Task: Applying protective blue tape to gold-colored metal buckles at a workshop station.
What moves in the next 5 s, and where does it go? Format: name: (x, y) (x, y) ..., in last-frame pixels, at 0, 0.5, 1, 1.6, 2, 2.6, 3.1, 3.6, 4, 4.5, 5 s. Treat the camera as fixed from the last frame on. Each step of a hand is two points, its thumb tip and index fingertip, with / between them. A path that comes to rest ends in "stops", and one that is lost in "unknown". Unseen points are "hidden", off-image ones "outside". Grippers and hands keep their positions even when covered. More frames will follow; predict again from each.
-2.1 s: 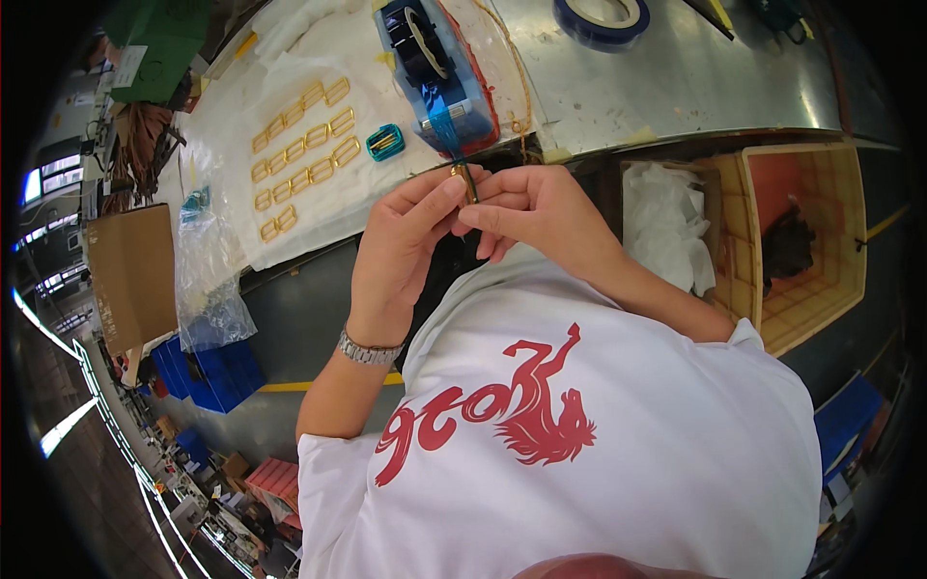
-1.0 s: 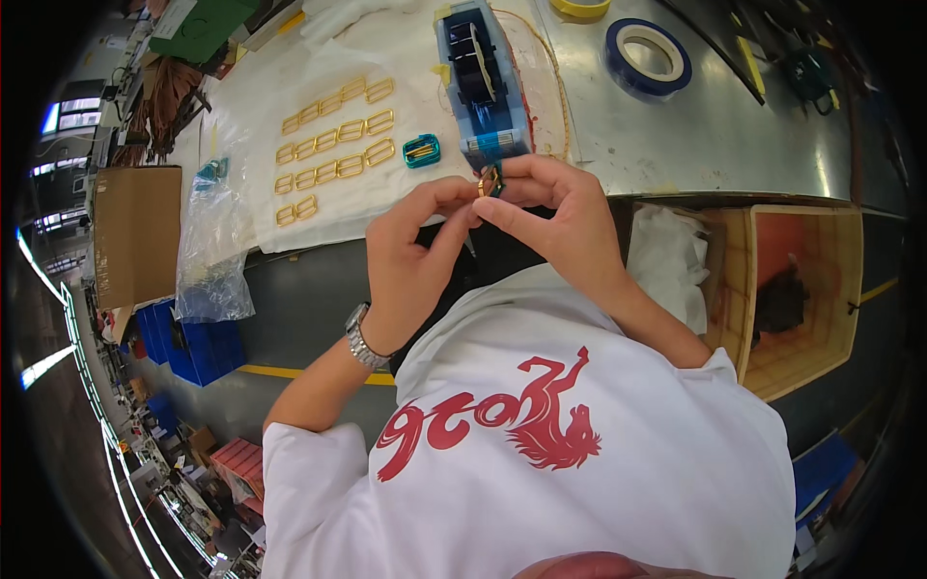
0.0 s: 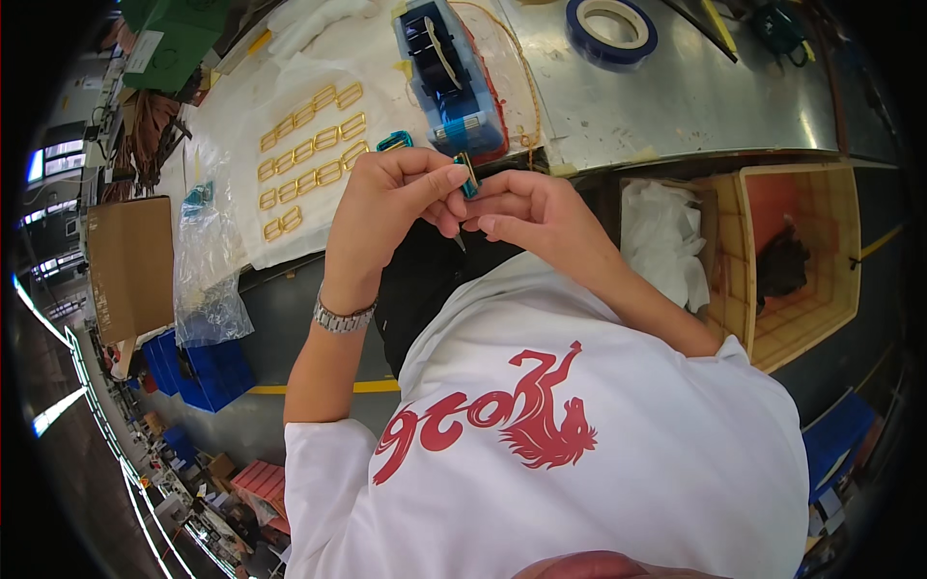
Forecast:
gold metal buckle: (465, 175) (457, 176) (457, 174) (455, 165) (479, 186) (468, 242) (458, 247) (462, 251) (465, 241) (468, 244) (390, 150)
left hand: (461, 168)/(463, 186) (440, 155)/(436, 186) (442, 150)/(444, 172) (440, 192)/(430, 159) (462, 210)/(468, 173) (460, 258)/(457, 222) (445, 245)/(454, 229) (454, 245)/(453, 237) (462, 258)/(456, 225) (466, 256)/(459, 221) (394, 166)/(380, 142)
right hand: (483, 218)/(473, 195) (462, 208)/(448, 154) (455, 200)/(449, 160) (453, 187)/(453, 156) (471, 206)/(469, 186) (482, 223)/(472, 235) (475, 233)/(468, 228) (467, 234)/(468, 249) (473, 221)/(478, 231) (464, 225)/(476, 243) (452, 232)/(441, 230)

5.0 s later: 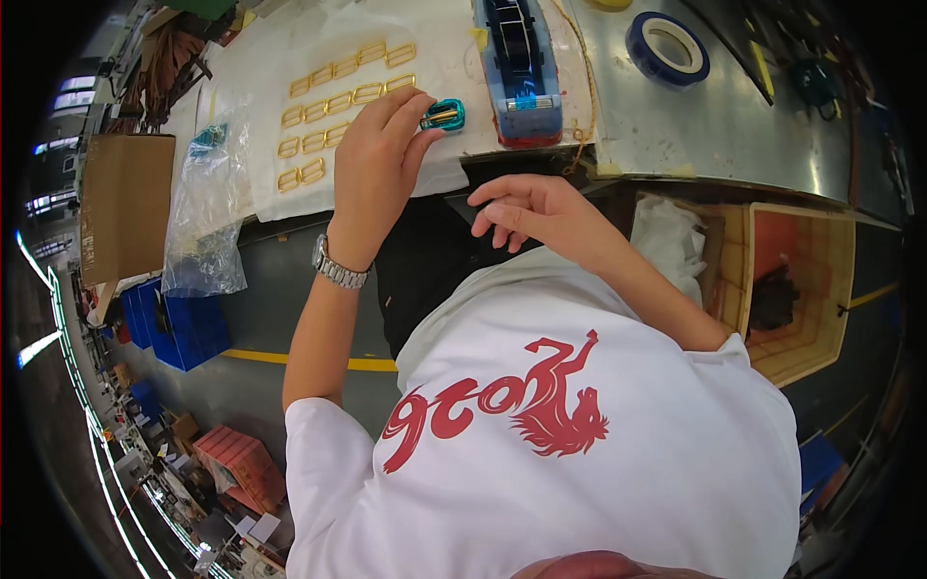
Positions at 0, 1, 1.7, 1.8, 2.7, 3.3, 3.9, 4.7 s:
gold metal buckle: (311, 172) (318, 165) (306, 143) (330, 134) (537, 185) (538, 183) (540, 184) (525, 192)
left hand: (439, 133)/(431, 104) (316, 172)/(313, 165) (299, 148)/(298, 145) (313, 137)/(319, 137) (524, 170)/(523, 183) (528, 172)/(523, 184) (531, 175)/(527, 184) (514, 177)/(526, 180)
right hand: (490, 210)/(474, 207) (535, 83)/(534, 90) (532, 87)/(528, 91) (541, 113)/(539, 118) (542, 213)/(526, 191) (535, 214)/(526, 184) (534, 213)/(526, 192) (544, 228)/(524, 214)

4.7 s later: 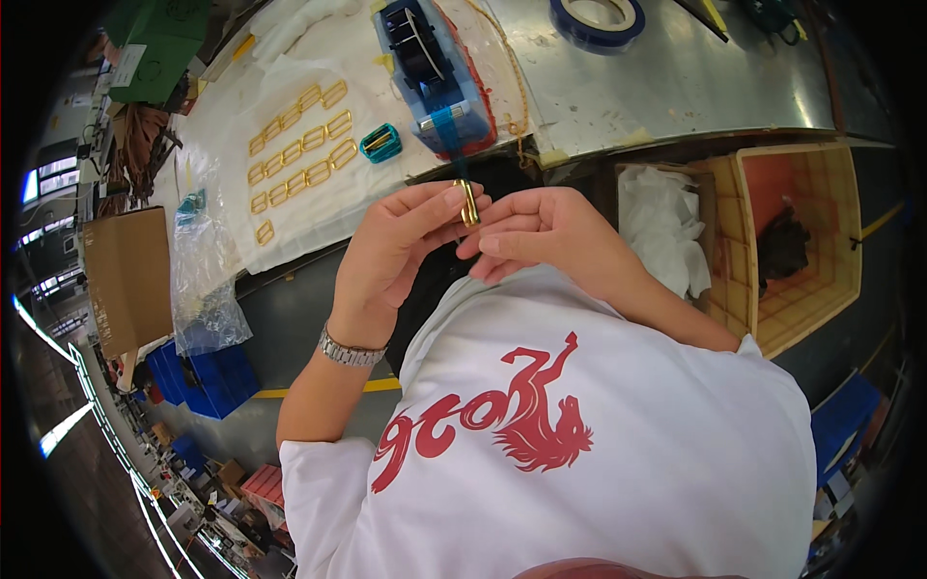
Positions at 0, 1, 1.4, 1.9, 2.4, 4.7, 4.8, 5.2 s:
gold metal buckle: (466, 203) (460, 191) (462, 176) (467, 190) (468, 182) (460, 154) (460, 154) (472, 218)
left hand: (454, 191)/(472, 188) (446, 164)/(469, 183) (446, 211)/(445, 196) (461, 212)/(459, 198) (462, 171)/(466, 185) (456, 190)/(448, 137) (455, 188)/(449, 138) (464, 236)/(463, 200)
right hand: (490, 235)/(474, 224) (465, 224)/(463, 157) (464, 201)/(468, 160) (469, 212)/(472, 191) (486, 222)/(475, 203) (456, 172)/(450, 141) (457, 170)/(451, 140) (496, 203)/(482, 203)

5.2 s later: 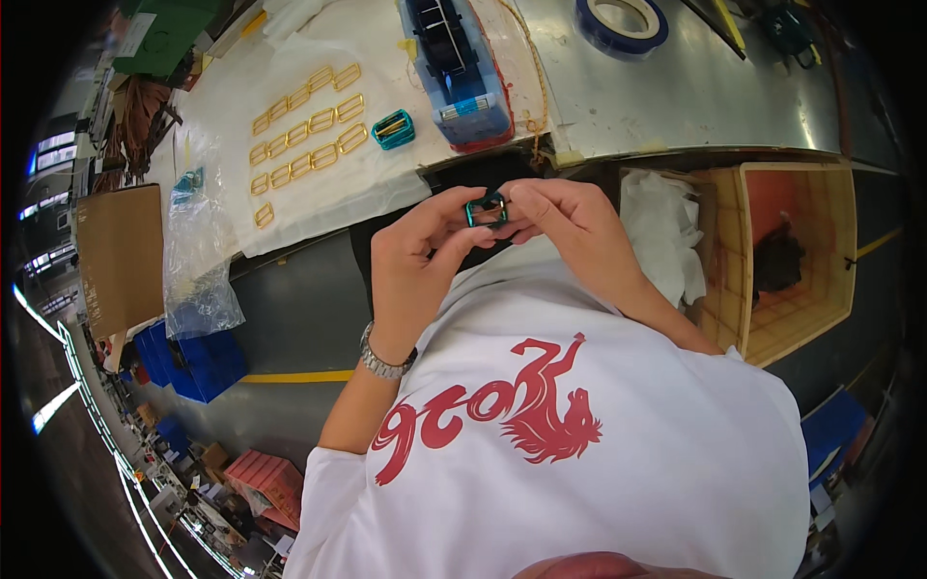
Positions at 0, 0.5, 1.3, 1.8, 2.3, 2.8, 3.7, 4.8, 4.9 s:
gold metal buckle: (487, 211) (475, 239) (389, 122) stops
gold metal buckle: (264, 216) (264, 216) (264, 216) (264, 216) (261, 215) (269, 206) (370, 157) (480, 171) (480, 170)
left hand: (476, 229)/(477, 193) (463, 252)/(463, 212) (394, 135)/(382, 111) (388, 139)/(379, 111) (277, 219)/(273, 214) (271, 218)/(269, 212) (340, 158)/(353, 158) (468, 157)/(471, 172) (464, 154)/(469, 166)
right hand: (513, 198)/(497, 197) (487, 226)/(481, 219) (524, 161)/(502, 155) (522, 82)/(508, 78) (463, 93)/(468, 93) (478, 84)/(476, 91) (492, 148)/(477, 147) (502, 204)/(483, 195) (502, 204)/(483, 195)

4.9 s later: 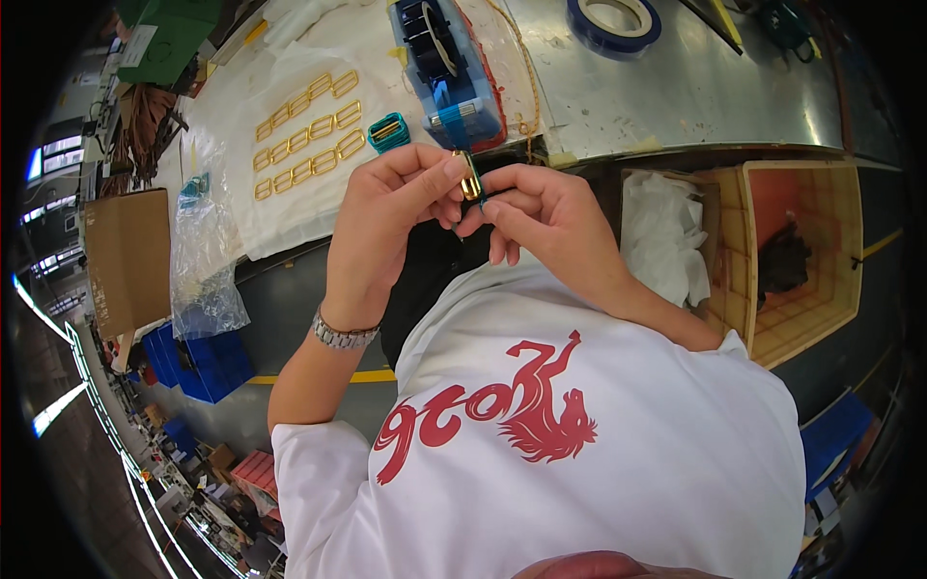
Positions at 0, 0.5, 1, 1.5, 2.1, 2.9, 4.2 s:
gold metal buckle: (466, 175) (467, 173) (463, 174) (462, 175) (459, 175) (459, 151) (458, 155)
left hand: (452, 160)/(458, 172) (441, 162)/(452, 171) (439, 158)/(453, 166) (436, 158)/(459, 163) (430, 158)/(459, 160) (439, 158)/(450, 160) (454, 149)/(460, 159)
right hand: (491, 208)/(473, 200) (492, 205)/(476, 196) (487, 213)/(470, 196) (478, 209)/(492, 202) (473, 200)/(484, 153) (450, 182)/(457, 145) (466, 173)/(456, 176)

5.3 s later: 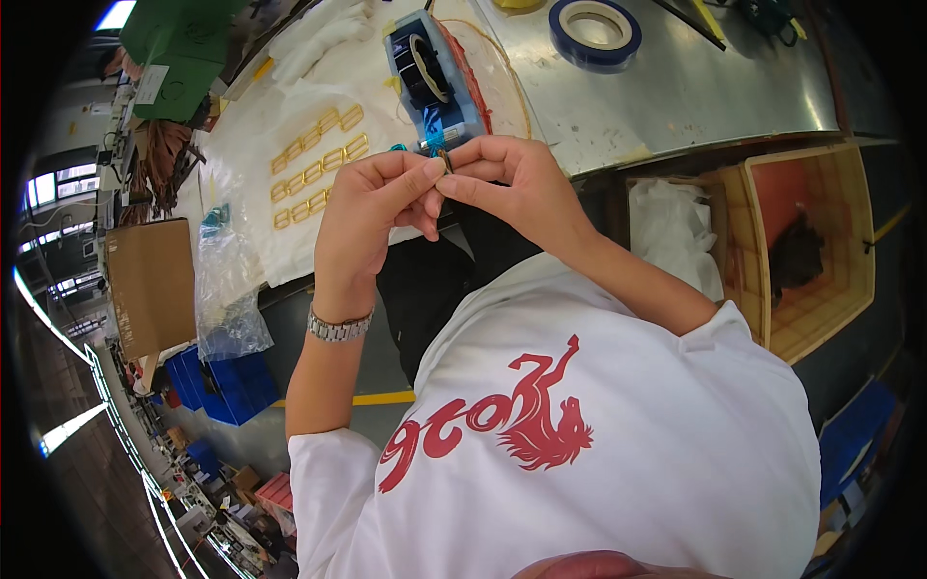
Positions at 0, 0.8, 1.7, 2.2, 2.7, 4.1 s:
gold metal buckle: (443, 165) (452, 189) (453, 180) (456, 180) (467, 219) (437, 260)
left hand: (430, 159)/(438, 179) (439, 177)/(435, 203) (427, 168)/(435, 178) (460, 198)/(454, 182) (455, 217)/(465, 225) (415, 265)/(428, 262)
right hand: (445, 186)/(449, 180) (454, 207)/(457, 206) (450, 203)/(448, 157) (452, 173)/(453, 162) (483, 212)/(469, 211) (443, 236)/(439, 248)

